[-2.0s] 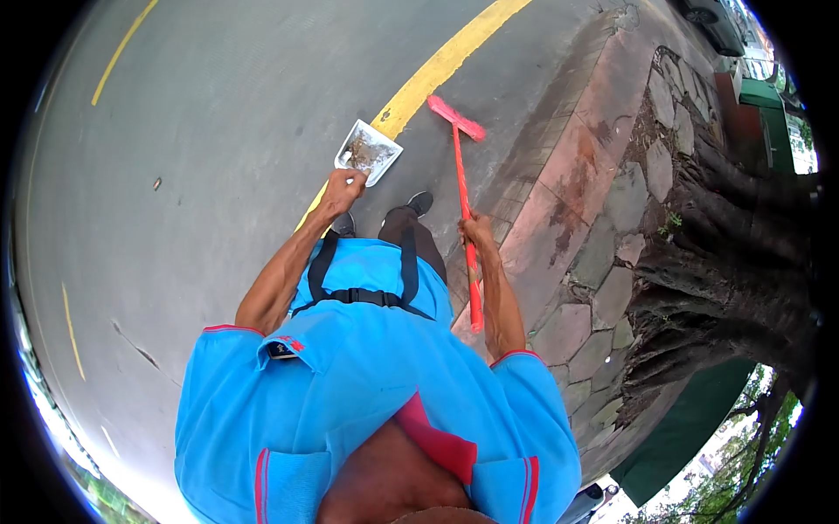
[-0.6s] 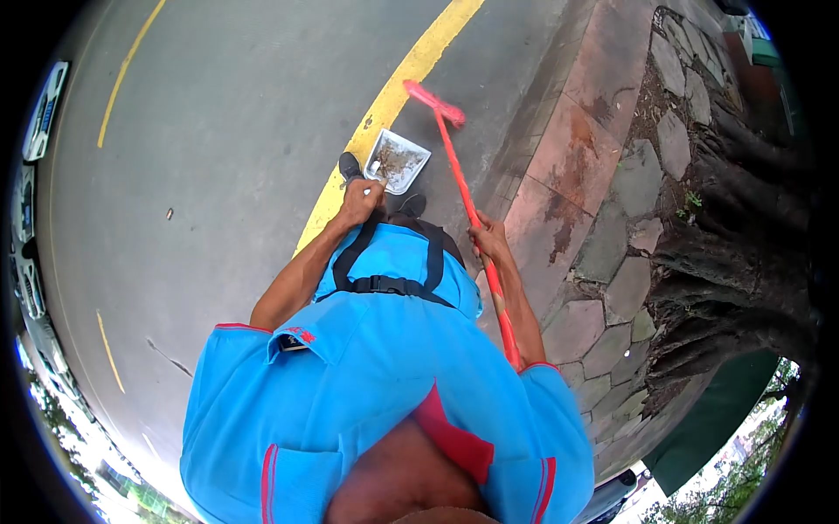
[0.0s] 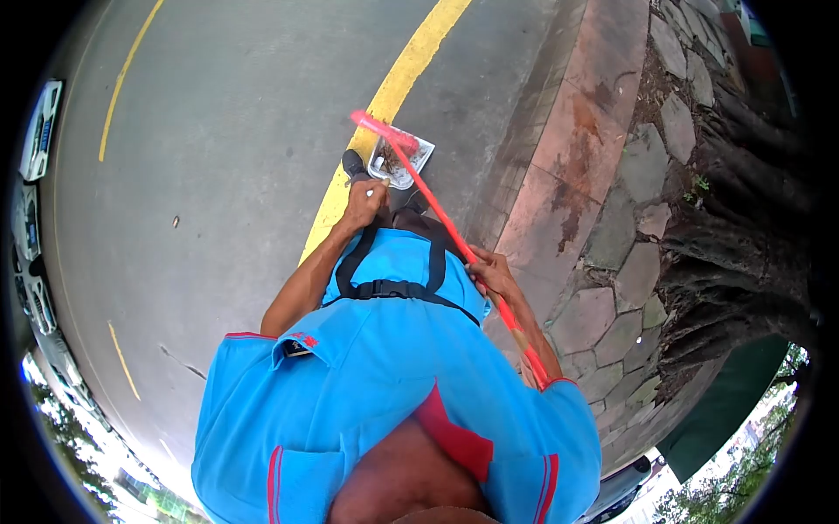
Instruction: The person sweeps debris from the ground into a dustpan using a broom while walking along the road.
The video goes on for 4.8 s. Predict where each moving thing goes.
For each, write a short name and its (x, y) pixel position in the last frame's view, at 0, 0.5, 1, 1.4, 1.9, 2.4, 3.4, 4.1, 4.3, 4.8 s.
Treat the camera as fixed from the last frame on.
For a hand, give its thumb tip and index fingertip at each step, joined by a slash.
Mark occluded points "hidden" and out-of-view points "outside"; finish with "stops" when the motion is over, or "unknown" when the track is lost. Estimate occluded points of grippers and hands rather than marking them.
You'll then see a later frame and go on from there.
red broom: (444, 220) (470, 193) (458, 203) (464, 184) (462, 199) (449, 202) (443, 220) (473, 191) (445, 214) (493, 156)
right hand: (468, 270)/(466, 249) (472, 233)/(478, 213) (468, 251)/(472, 228) (467, 229)/(470, 224) (478, 248)/(477, 228) (462, 246)/(463, 231) (458, 265)/(458, 244) (475, 235)/(478, 219) (460, 267)/(459, 247) (490, 185)/(495, 168)

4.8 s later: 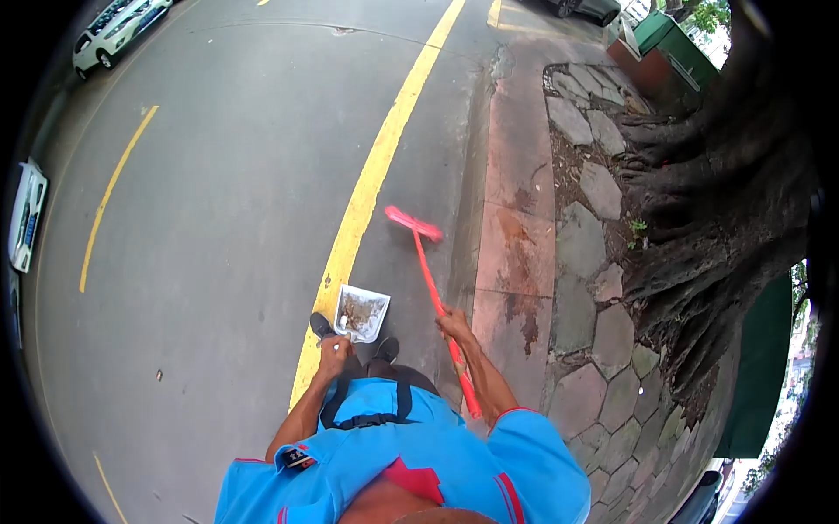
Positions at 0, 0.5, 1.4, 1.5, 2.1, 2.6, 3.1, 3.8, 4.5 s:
red broom: (434, 293) (402, 354) (403, 354) (403, 354) (400, 332) (410, 315) (408, 343) (411, 317) (418, 297)
right hand: (437, 318)/(439, 303) (428, 390)/(423, 375) (424, 388)/(420, 374) (431, 391)/(426, 375) (416, 364)/(412, 351) (423, 349)/(422, 334) (428, 382)/(426, 368) (423, 353)/(421, 342) (424, 334)/(425, 319)

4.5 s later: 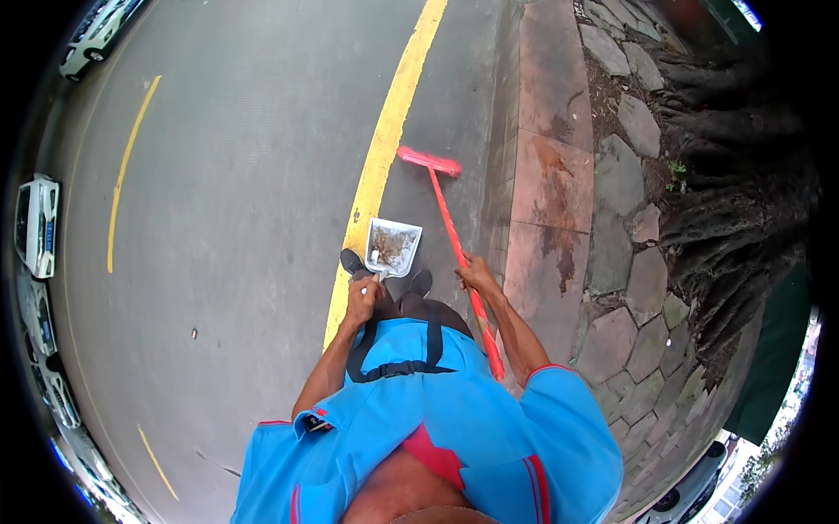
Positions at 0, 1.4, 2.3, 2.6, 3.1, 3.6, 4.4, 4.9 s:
red broom: (451, 232) (425, 271) (421, 222) (466, 159) (470, 166) (500, 137) (480, 142) (480, 173)
white dustpan: (392, 248) (376, 232) (362, 172) (386, 151) (416, 125) stops
left hand: (375, 280)/(380, 295) (364, 238)/(366, 257) (360, 180)/(360, 196) (376, 156)/(375, 174) (405, 138)/(406, 155) (397, 131)/(400, 149) stops
right hand: (458, 272)/(458, 255) (450, 318)/(446, 299) (437, 263)/(440, 247) (475, 187)/(474, 177) (488, 198)/(482, 188) (512, 167)/(508, 156) (499, 178)/(497, 167) (512, 207)/(502, 197)

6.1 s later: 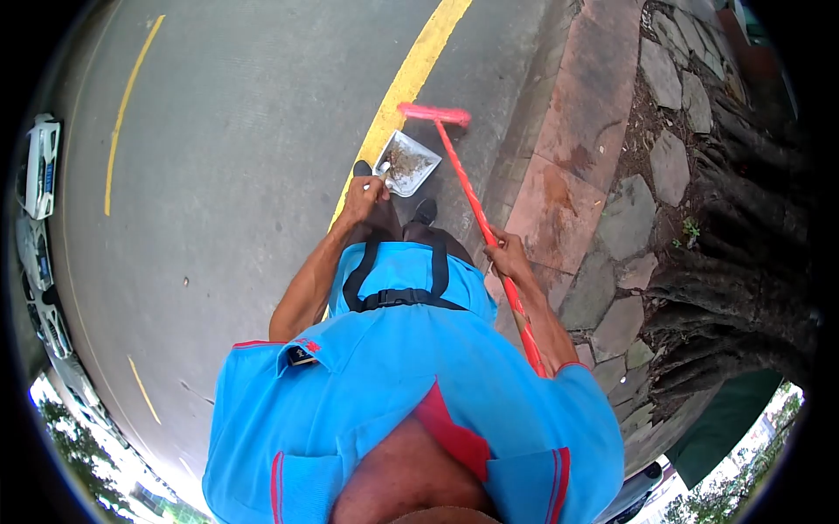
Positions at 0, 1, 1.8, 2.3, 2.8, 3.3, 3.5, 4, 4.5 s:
red broom: (471, 195) (460, 166) (474, 198) (467, 194) (455, 187) (444, 205) (439, 213) (424, 158) (397, 187)
white dustpan: (406, 164) (399, 164) (404, 163) (398, 161) (396, 163) (393, 167) (391, 172) (347, 163) (313, 157)
left hand: (380, 179)/(384, 196) (382, 181)/(385, 198) (381, 180)/(385, 197) (380, 180)/(385, 197) (380, 183)/(383, 197) (373, 177)/(377, 194) (373, 171)/(374, 189) (307, 168)/(312, 185) (282, 163)/(291, 177)
right hand: (488, 250)/(487, 230) (467, 203)/(467, 185) (493, 255)/(491, 234) (478, 251)/(478, 239) (475, 250)/(478, 226) (461, 250)/(462, 231) (464, 267)/(462, 244) (424, 181)/(423, 166) (412, 215)/(407, 202)

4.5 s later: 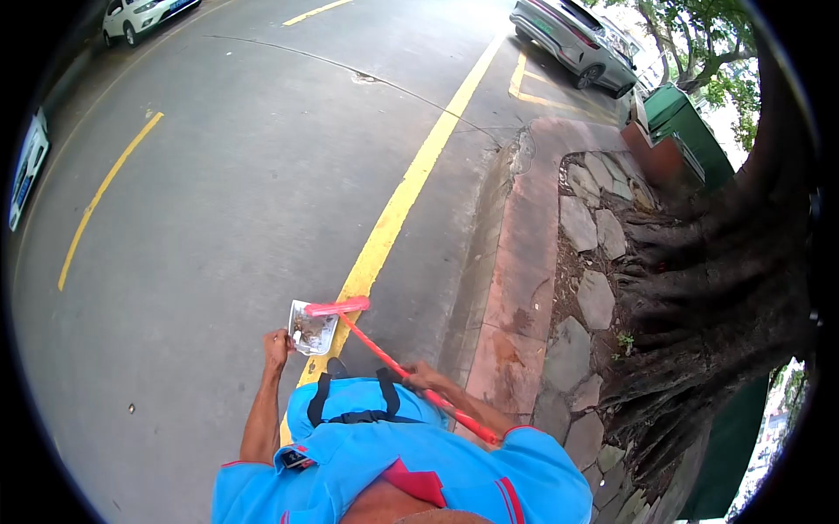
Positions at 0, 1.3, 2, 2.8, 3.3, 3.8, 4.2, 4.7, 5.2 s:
red broom: (388, 359) (387, 321) (374, 345) (361, 344) (335, 313) (353, 349) (335, 314) (347, 353) (363, 312)
white dustpan: (313, 327) (311, 325) (300, 332) (288, 336) (282, 345) (275, 349) (275, 352) (269, 360) (277, 347)
left hand: (284, 328)/(291, 342) (282, 335)/(291, 351) (287, 332)/(294, 348) (281, 343)/(290, 355) (271, 360)/(282, 369) (264, 363)/(274, 373) (262, 373)/(273, 382) (255, 382)/(267, 390) (268, 364)/(277, 374)
right hand: (404, 381)/(396, 371) (400, 340)/(394, 326) (407, 366)/(398, 353) (401, 366)/(392, 352) (353, 328)/(346, 318) (405, 367)/(396, 354) (349, 328)/(342, 319) (395, 367)/(384, 355) (378, 332)/(375, 323)

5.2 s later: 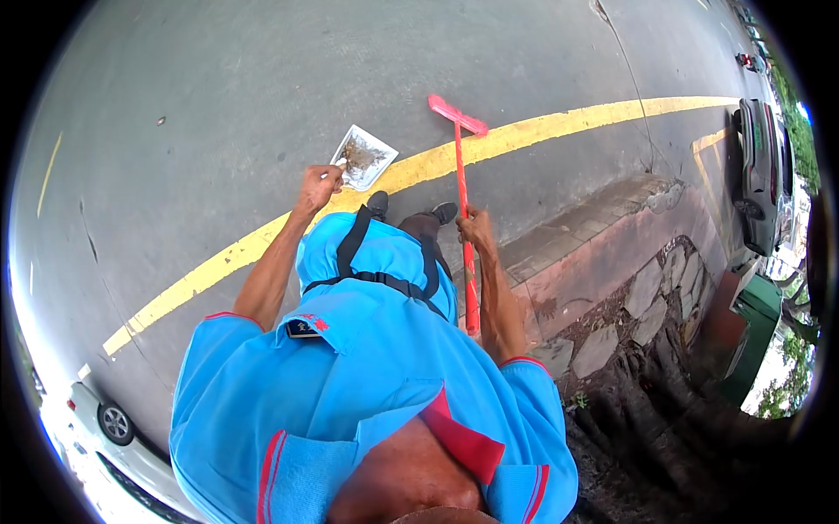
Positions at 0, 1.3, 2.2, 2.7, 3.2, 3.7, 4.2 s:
red broom: (463, 191) (457, 236) (505, 235) (546, 174) (517, 231) (541, 169) (514, 229)
white dustpan: (363, 159) (442, 171) (499, 159) (507, 156) (509, 153) stops
left hand: (340, 169)/(340, 183) (418, 171)/(408, 184) (472, 149)/(464, 163) (472, 148)/(464, 163) (479, 150)/(470, 166) stops
right hand: (460, 220)/(462, 208) (457, 287)/(459, 266) (505, 281)/(503, 264) (537, 197)/(536, 196) (525, 282)/(522, 264) (536, 203)/(537, 190) (523, 287)/(524, 269)

